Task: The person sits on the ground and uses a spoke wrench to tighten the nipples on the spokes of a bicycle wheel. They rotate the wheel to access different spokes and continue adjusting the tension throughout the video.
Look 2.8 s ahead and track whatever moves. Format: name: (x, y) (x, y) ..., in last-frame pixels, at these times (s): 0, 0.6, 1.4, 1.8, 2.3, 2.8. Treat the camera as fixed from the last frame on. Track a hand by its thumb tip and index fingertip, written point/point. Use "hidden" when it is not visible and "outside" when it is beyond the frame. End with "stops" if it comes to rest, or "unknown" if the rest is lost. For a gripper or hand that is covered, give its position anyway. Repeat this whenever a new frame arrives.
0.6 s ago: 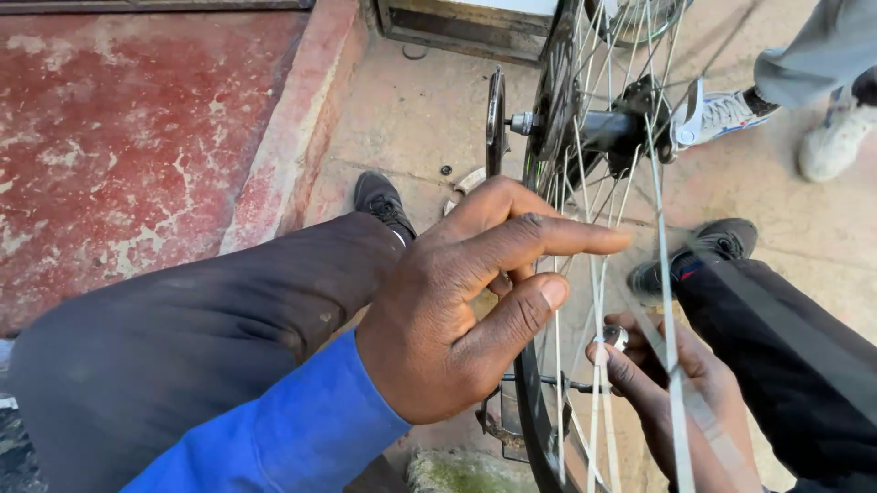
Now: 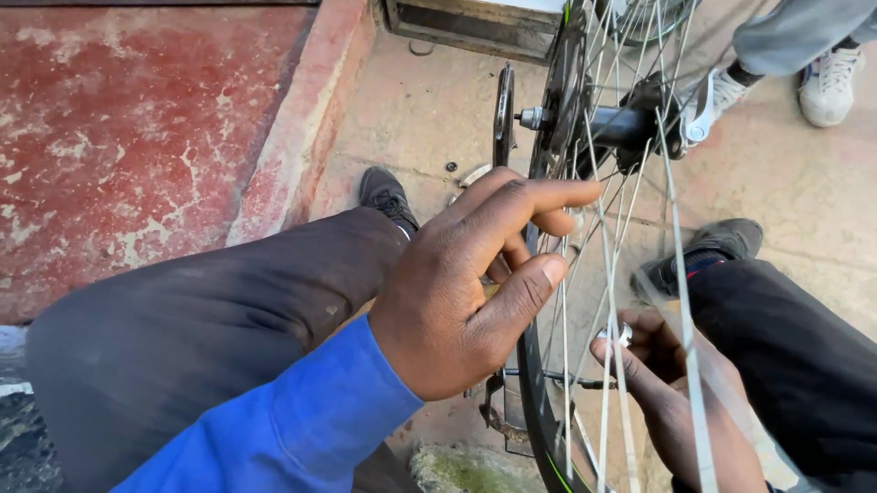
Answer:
left hand: (548, 267)/(591, 191) (550, 278)/(609, 213) (567, 287)/(625, 253) (537, 302)/(570, 289) (525, 296)/(544, 298) (513, 291)/(528, 267)

